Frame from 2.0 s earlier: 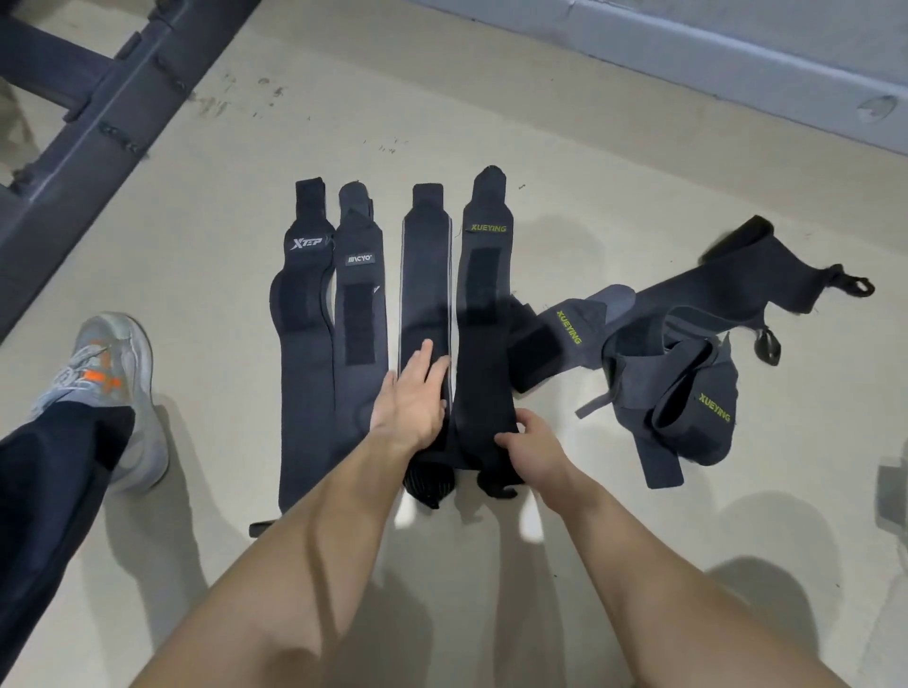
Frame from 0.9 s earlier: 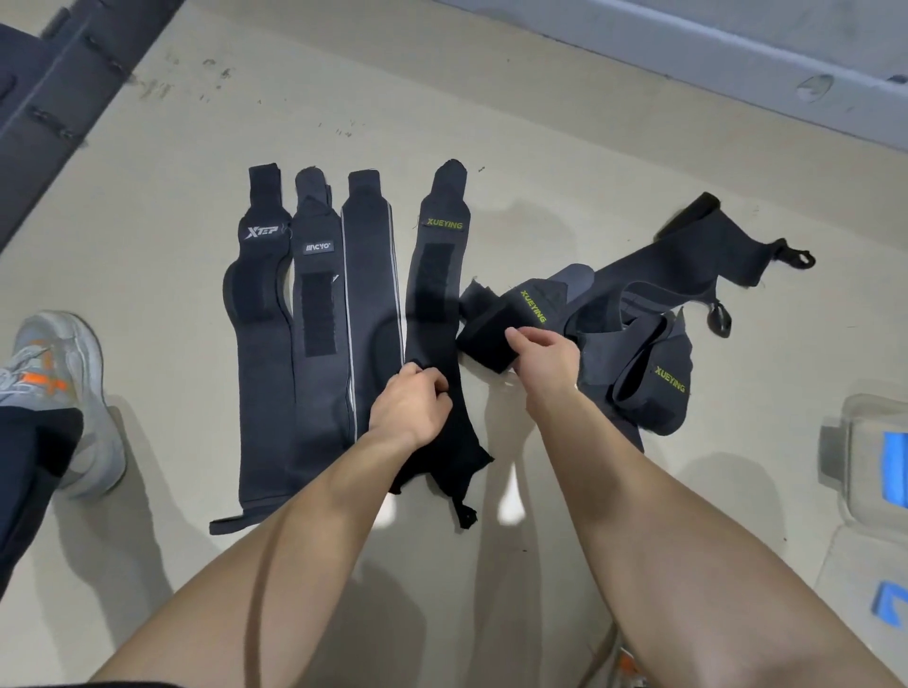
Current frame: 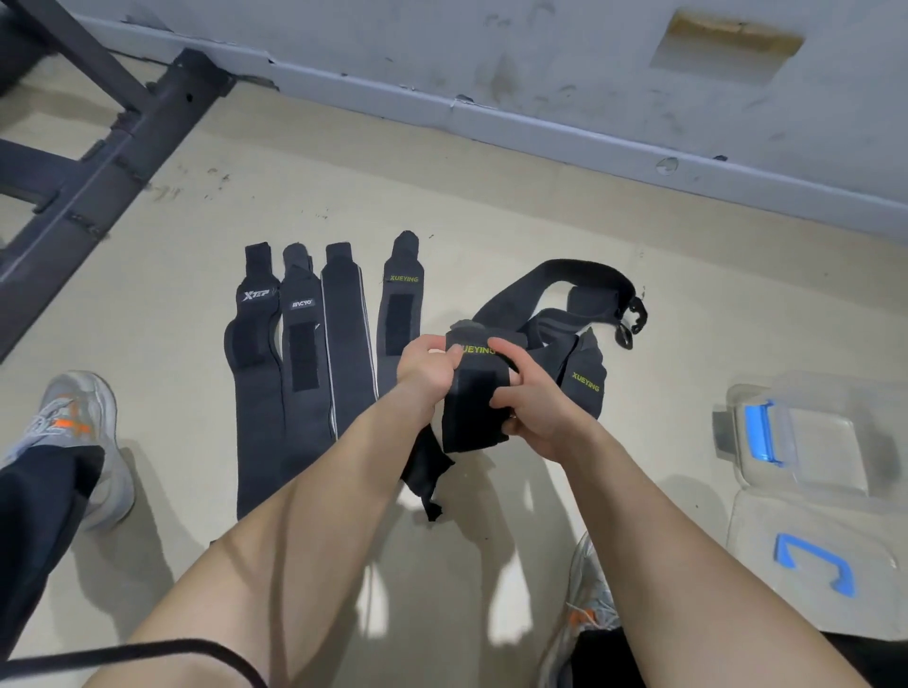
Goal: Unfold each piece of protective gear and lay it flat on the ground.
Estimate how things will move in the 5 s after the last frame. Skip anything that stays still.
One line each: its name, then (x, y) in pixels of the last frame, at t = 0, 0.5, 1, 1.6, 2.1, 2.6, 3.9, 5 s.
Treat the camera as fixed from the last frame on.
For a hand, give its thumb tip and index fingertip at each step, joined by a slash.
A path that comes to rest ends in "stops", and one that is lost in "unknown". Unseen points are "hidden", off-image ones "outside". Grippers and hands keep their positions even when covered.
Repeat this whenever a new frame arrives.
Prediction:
gray XUEYING wrist wrap: (475, 393) (471, 391) (496, 406) (475, 412) (492, 413) (486, 401) (497, 386) (531, 401)
gray XUEYING wrist wrap: (583, 376) (583, 376) (583, 376) (576, 383) (576, 382) (562, 317) (514, 362) (544, 342)
left hand: (457, 346)/(452, 347) (464, 363)/(478, 351) (481, 385)/(495, 379) (472, 352)/(481, 366) (484, 355)/(491, 364) (475, 326)/(475, 349) (461, 243)/(501, 246) (504, 366)/(487, 401)
right hand: (494, 404)/(486, 344) (512, 349)/(498, 367) (499, 382)/(493, 343) (580, 407)/(578, 398) (579, 360)/(590, 385) (585, 291)/(570, 292) (523, 279)/(522, 270) (603, 184)/(562, 202)

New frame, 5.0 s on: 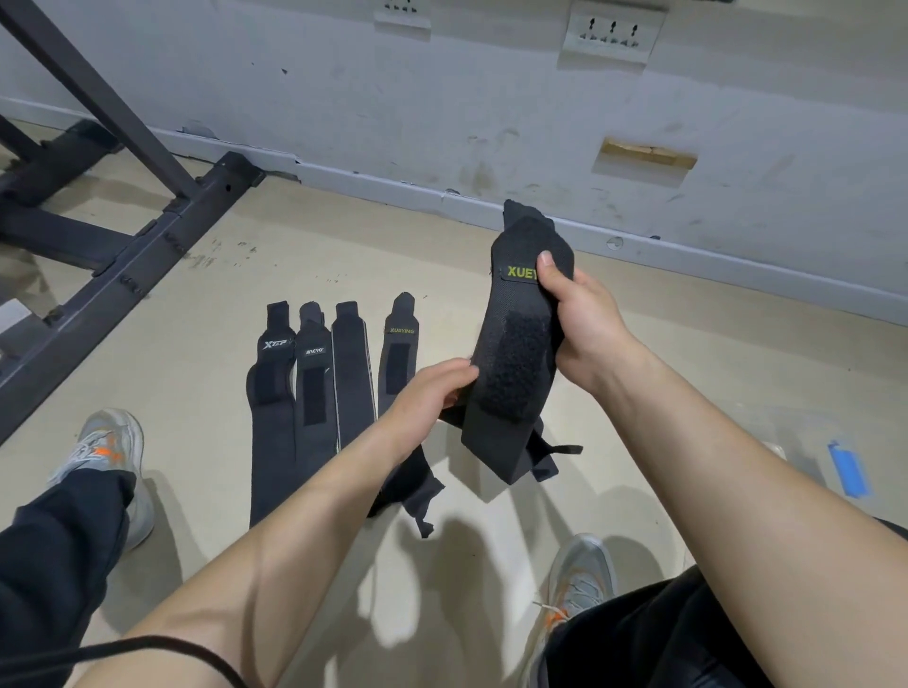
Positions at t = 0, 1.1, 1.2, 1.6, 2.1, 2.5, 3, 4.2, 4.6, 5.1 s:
gray XUEYING wrist wrap: (497, 390) (530, 378) (528, 384) (517, 374) (531, 361) (526, 358) (560, 309) (556, 361) (513, 389) (440, 388)
gray XUEYING wrist wrap: (514, 369) (536, 353) (532, 360) (530, 348) (539, 345) (539, 347) (565, 295) (562, 350) (516, 382) (442, 383)
left hand: (480, 373)/(469, 401) (447, 469)/(457, 458) (443, 478)/(447, 481) (468, 396)/(448, 394) (522, 408)/(518, 394) (488, 499)/(484, 494) (454, 558)/(447, 536) (530, 489)/(536, 476) (475, 504)/(475, 488) (431, 486)/(442, 468)
right hand: (535, 255)/(513, 266) (602, 219)/(575, 230) (596, 228)/(573, 236) (557, 237)/(542, 252) (571, 221)/(550, 235) (589, 219)/(569, 231) (646, 197)/(626, 197) (624, 193)/(601, 202) (563, 280)/(560, 265) (466, 337)/(460, 322)

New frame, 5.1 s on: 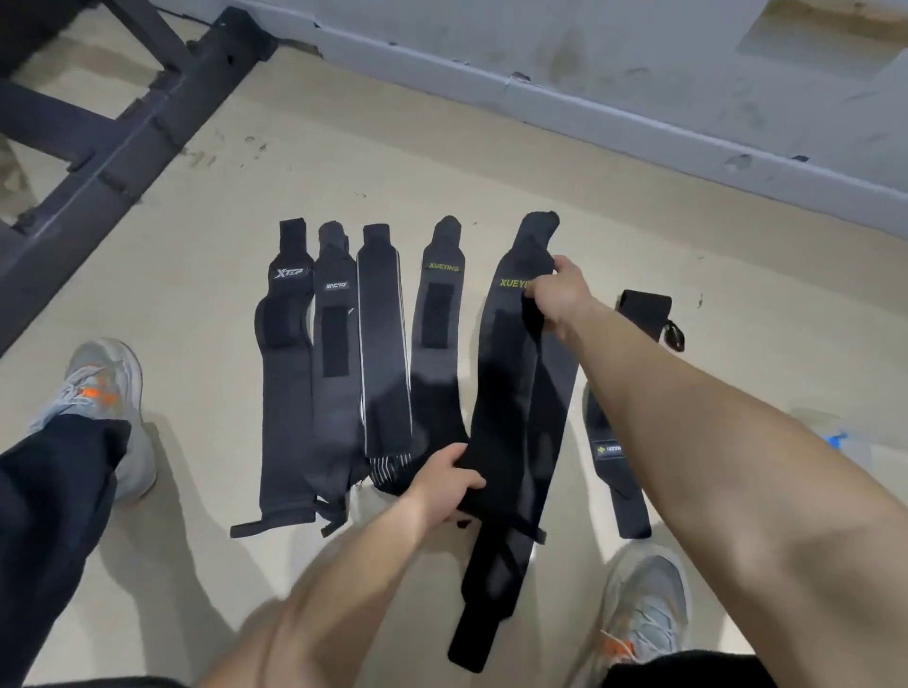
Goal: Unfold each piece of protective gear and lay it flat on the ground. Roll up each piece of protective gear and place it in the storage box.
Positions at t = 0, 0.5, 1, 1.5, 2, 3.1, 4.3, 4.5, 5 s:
gray XUEYING wrist wrap with knotted loop: (436, 357) (438, 349) (436, 343) (432, 334) (454, 342) stops
gray XUEYING wrist wrap: (504, 369) (485, 326) (487, 326) (474, 320) (485, 324) stops
gray XUEYING wrist wrap: (506, 362) (486, 321) (487, 321) (473, 315) (484, 320) stops
black wrist wrap with knotted loop: (539, 454) (539, 454) (539, 454) (539, 454) (524, 463) (551, 463) (524, 430) (547, 420) (520, 410)
left hand: (477, 482)/(492, 460) (452, 375)/(445, 375) (454, 372)/(453, 318) (451, 368)/(451, 325) (521, 500)/(491, 472) (524, 398)/(534, 406) (451, 443)/(454, 447) (486, 431)/(493, 447) (539, 359)/(534, 350)
right hand: (538, 291)/(530, 269) (481, 336)/(484, 305) (484, 385)/(476, 340) (490, 372)/(485, 337) (553, 481)/(568, 459) (548, 455)/(533, 454) (641, 330)/(628, 315) (598, 321)/(580, 308) (648, 424)/(636, 409)

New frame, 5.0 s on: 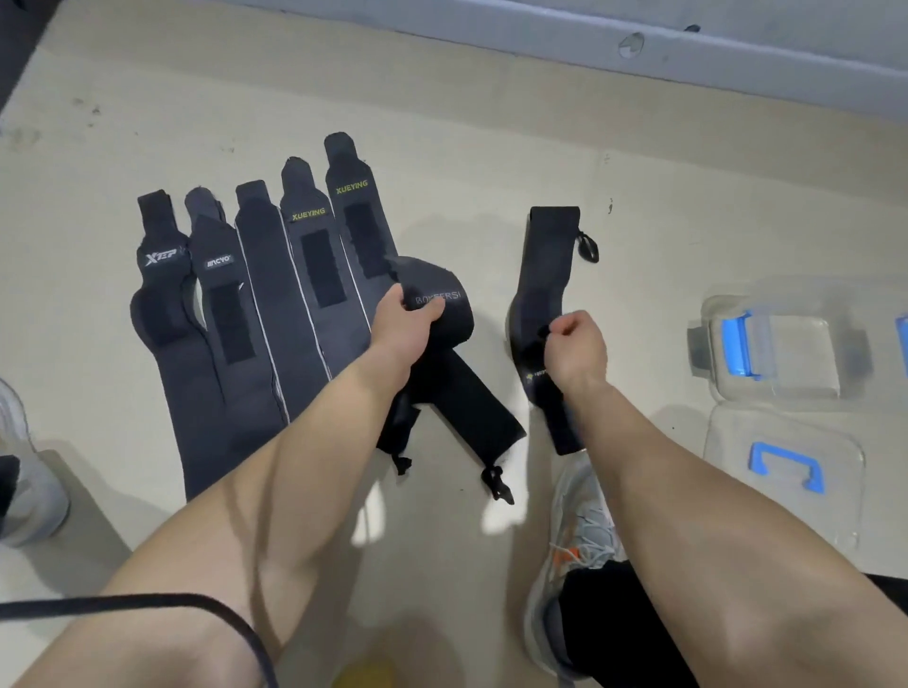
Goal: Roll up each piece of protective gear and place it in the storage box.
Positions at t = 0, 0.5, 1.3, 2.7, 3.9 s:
black wrist wrap with knotted loop: (440, 355) (435, 355) (434, 361) (419, 399) (442, 373)
black wrist wrap with label: (536, 315) (526, 318) (543, 331) (455, 339) (448, 294)
left hand: (438, 299)/(432, 291) (429, 316)/(405, 298) (420, 329)/(396, 312) (358, 249)/(415, 215) (295, 24)/(393, 61)
right hand: (561, 343)/(547, 330) (518, 407)/(534, 365) (537, 387)/(529, 383) (403, 248)/(503, 242) (463, 120)/(391, 59)

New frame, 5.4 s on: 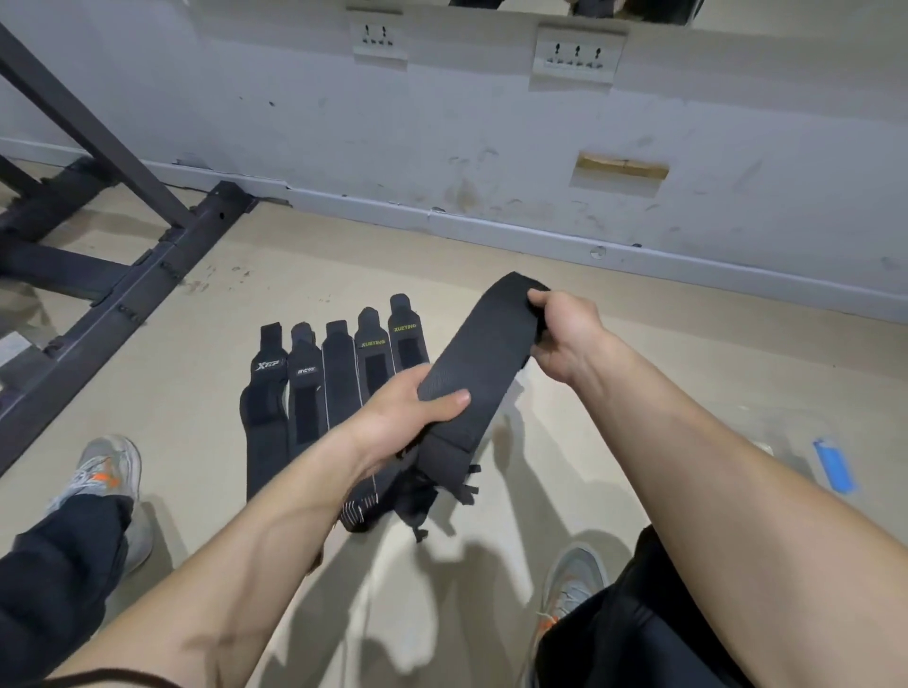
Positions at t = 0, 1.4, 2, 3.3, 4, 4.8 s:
black wrist wrap with knotted loop: (470, 386) (480, 391) (471, 367) (476, 379) (482, 380) (499, 376)
black wrist wrap with label: (477, 369) (485, 377) (481, 356) (479, 369) (485, 369) (504, 367)
left hand: (469, 396)/(470, 383) (459, 324)/(466, 313) (417, 286)/(430, 278) (401, 288)/(394, 287) (453, 288)/(441, 290) (442, 294)/(436, 296)
right hand: (524, 303)/(521, 301) (479, 260)/(481, 255) (463, 278)/(475, 311) (487, 269)/(487, 270) (483, 272)/(483, 275) (465, 291)/(491, 280)

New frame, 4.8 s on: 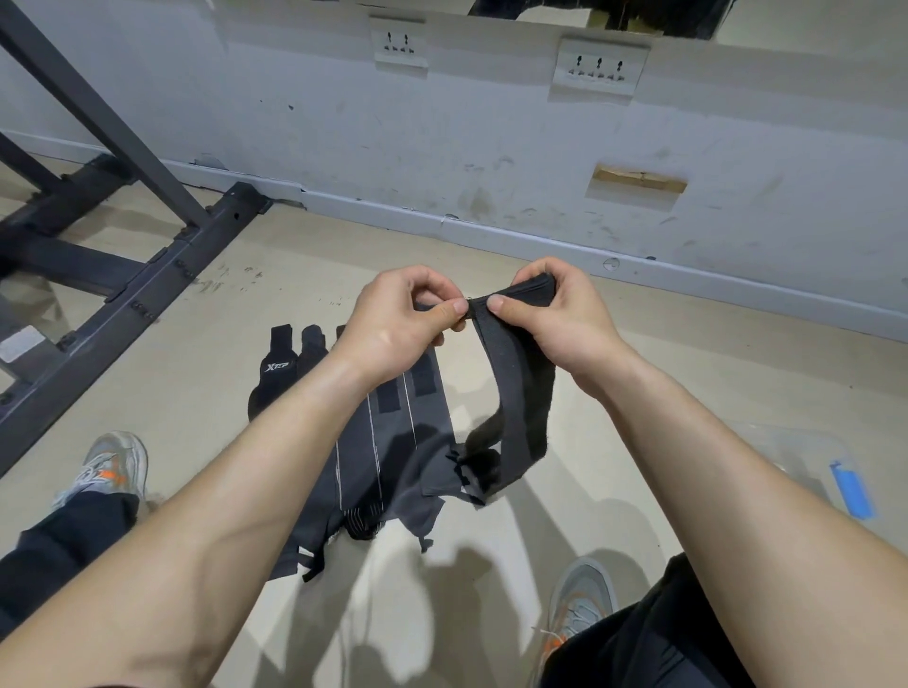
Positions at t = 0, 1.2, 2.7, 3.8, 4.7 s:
black wrist wrap with knotted loop: (518, 390) (478, 381) (484, 377) (480, 368) (476, 362)
black wrist wrap with label: (524, 380) (481, 371) (486, 369) (482, 360) (479, 355)
left hand: (463, 304)/(456, 306) (484, 300)/(469, 279) (479, 286)/(476, 286) (478, 312)/(478, 292) (483, 292)/(481, 294)
right hand: (486, 302)/(513, 292) (486, 294)/(493, 286) (490, 294)/(487, 283) (482, 298)/(490, 285) (496, 278)/(488, 289)

